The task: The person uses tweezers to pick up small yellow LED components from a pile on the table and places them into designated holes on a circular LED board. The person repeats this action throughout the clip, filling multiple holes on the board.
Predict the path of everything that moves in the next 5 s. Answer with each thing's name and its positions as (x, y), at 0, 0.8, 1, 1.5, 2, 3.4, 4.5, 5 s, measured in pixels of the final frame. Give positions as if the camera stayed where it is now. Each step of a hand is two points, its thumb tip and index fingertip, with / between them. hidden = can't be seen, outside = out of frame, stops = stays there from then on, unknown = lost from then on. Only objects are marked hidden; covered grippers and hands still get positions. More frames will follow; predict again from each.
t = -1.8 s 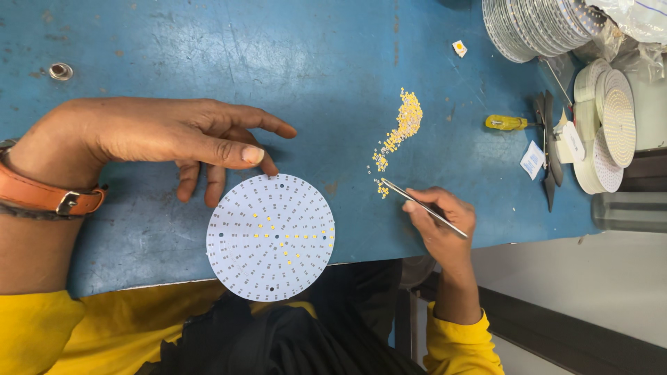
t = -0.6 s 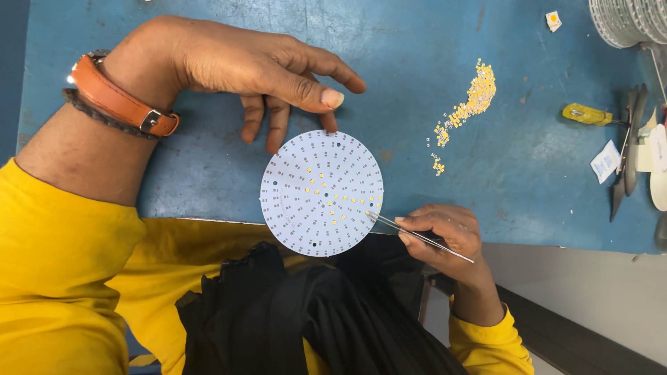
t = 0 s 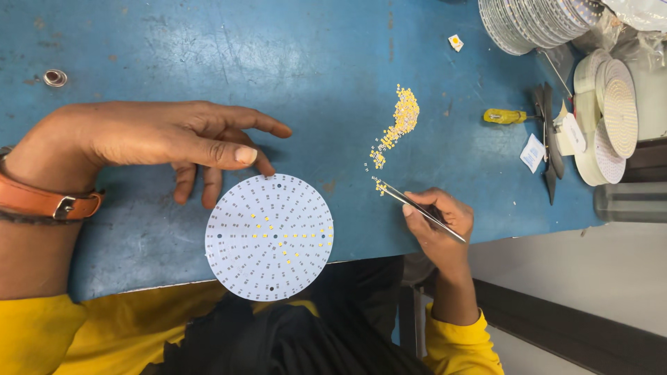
metal tweezers: (422, 210) (414, 213) (395, 238) (367, 262) (423, 215) (411, 223) (368, 263) (411, 228)
right hand: (405, 205)/(409, 195) (398, 208)/(401, 196) (375, 232)/(378, 222) (346, 261)/(349, 249) (404, 204)/(408, 197) (394, 217)/(399, 204) (351, 256)/(353, 242) (395, 220)/(402, 210)

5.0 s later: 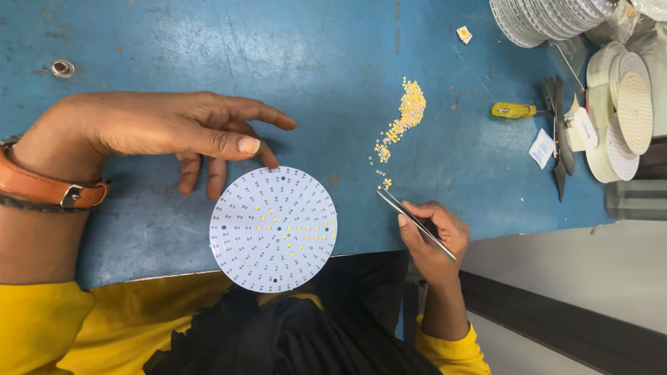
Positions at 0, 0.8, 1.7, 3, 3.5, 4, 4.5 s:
metal tweezers: (417, 224) (416, 227) (351, 264) (412, 223) (413, 222) (393, 251) (417, 221)
right hand: (401, 216)/(408, 206) (398, 221)/(405, 208) (328, 258)/(336, 247) (397, 208)/(403, 201) (396, 213)/(400, 203) (376, 246)/(377, 235) (400, 212)/(405, 201)

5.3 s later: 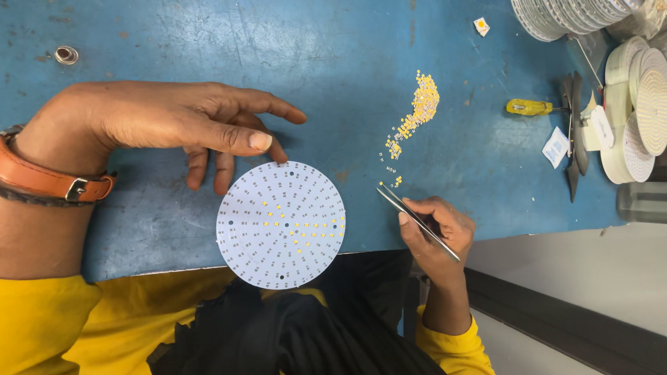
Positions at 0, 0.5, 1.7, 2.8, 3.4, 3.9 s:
metal tweezers: (419, 223) (413, 220) (394, 253) (433, 220) (433, 218) (383, 260)
left hand: (267, 146)/(299, 118) (266, 145)/(299, 118) (261, 142)/(294, 113) (260, 139)/(291, 118) (257, 138)/(290, 113) (258, 132)/(289, 104)
right hand: (400, 212)/(408, 200) (394, 210)/(402, 196) (371, 255)/(372, 243) (414, 211)/(420, 201) (416, 210)/(421, 199) (361, 257)/(368, 244)

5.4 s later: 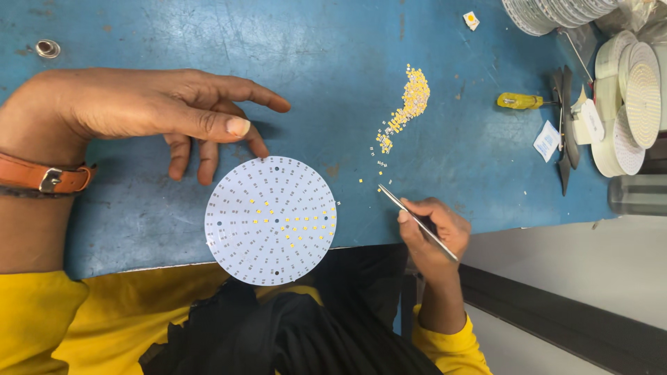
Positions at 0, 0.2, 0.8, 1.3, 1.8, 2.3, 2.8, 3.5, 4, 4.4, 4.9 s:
metal tweezers: (419, 223) (402, 220) (366, 264) (361, 262) (417, 226) (414, 227) (412, 228) (415, 225) (415, 225) (418, 223) (380, 263)
right hand: (400, 211)/(404, 200) (385, 209)/(392, 199) (346, 257)/(352, 245) (343, 254)/(348, 242) (401, 216)/(408, 207) (394, 220)/(403, 208) (394, 221)/(402, 208) (398, 217)/(405, 205) (399, 216)/(406, 205) (401, 212)/(409, 203) (361, 252)/(370, 244)

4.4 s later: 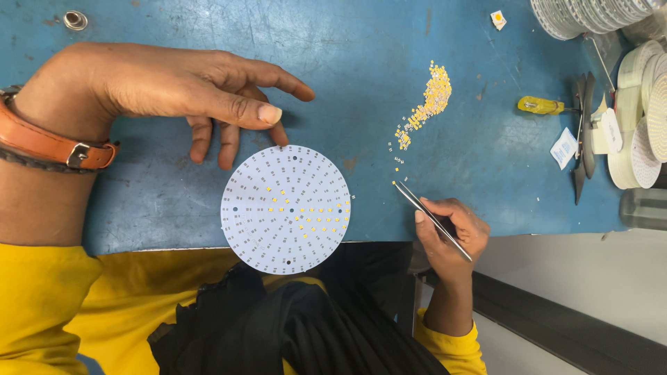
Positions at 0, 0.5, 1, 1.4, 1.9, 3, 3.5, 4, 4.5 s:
metal tweezers: (434, 221) (393, 258) (393, 258) (435, 210) (426, 213) (413, 240) (377, 263) (414, 238) (464, 120)
left hand: (274, 122)/(303, 95) (276, 115)/(301, 89) (272, 118)/(302, 88) (275, 119)/(304, 94) (273, 119)/(301, 96) (269, 115)/(298, 86) (276, 108)/(297, 76) (273, 108)/(299, 77) (276, 109)/(305, 85)
right hand: (416, 208)/(425, 200) (375, 246)/(383, 239) (376, 246)/(383, 236) (419, 199)/(425, 191) (409, 202)/(417, 191) (399, 226)/(403, 221) (358, 253)/(366, 246) (399, 223)/(405, 215) (451, 99)/(438, 83)

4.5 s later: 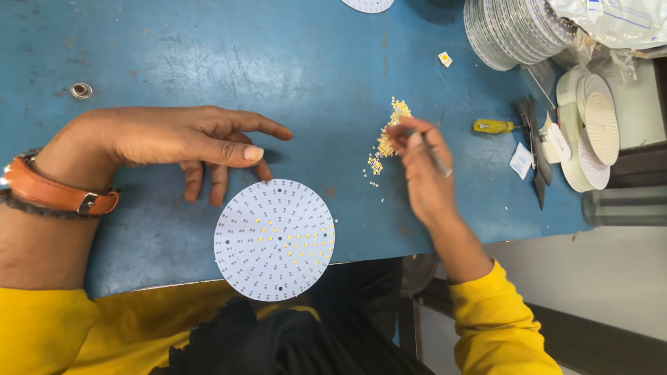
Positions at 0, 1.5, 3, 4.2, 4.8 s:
metal tweezers: (429, 151) (395, 252) (369, 277) (384, 248) (386, 247)
left hand: (265, 158)/(288, 134) (268, 168)/(291, 140) (254, 152)/(273, 130) stops
right hand: (416, 135)/(404, 122) (373, 244)/(383, 233) (342, 274)/(351, 263) (365, 240)/(372, 229) (367, 239)/(370, 228)

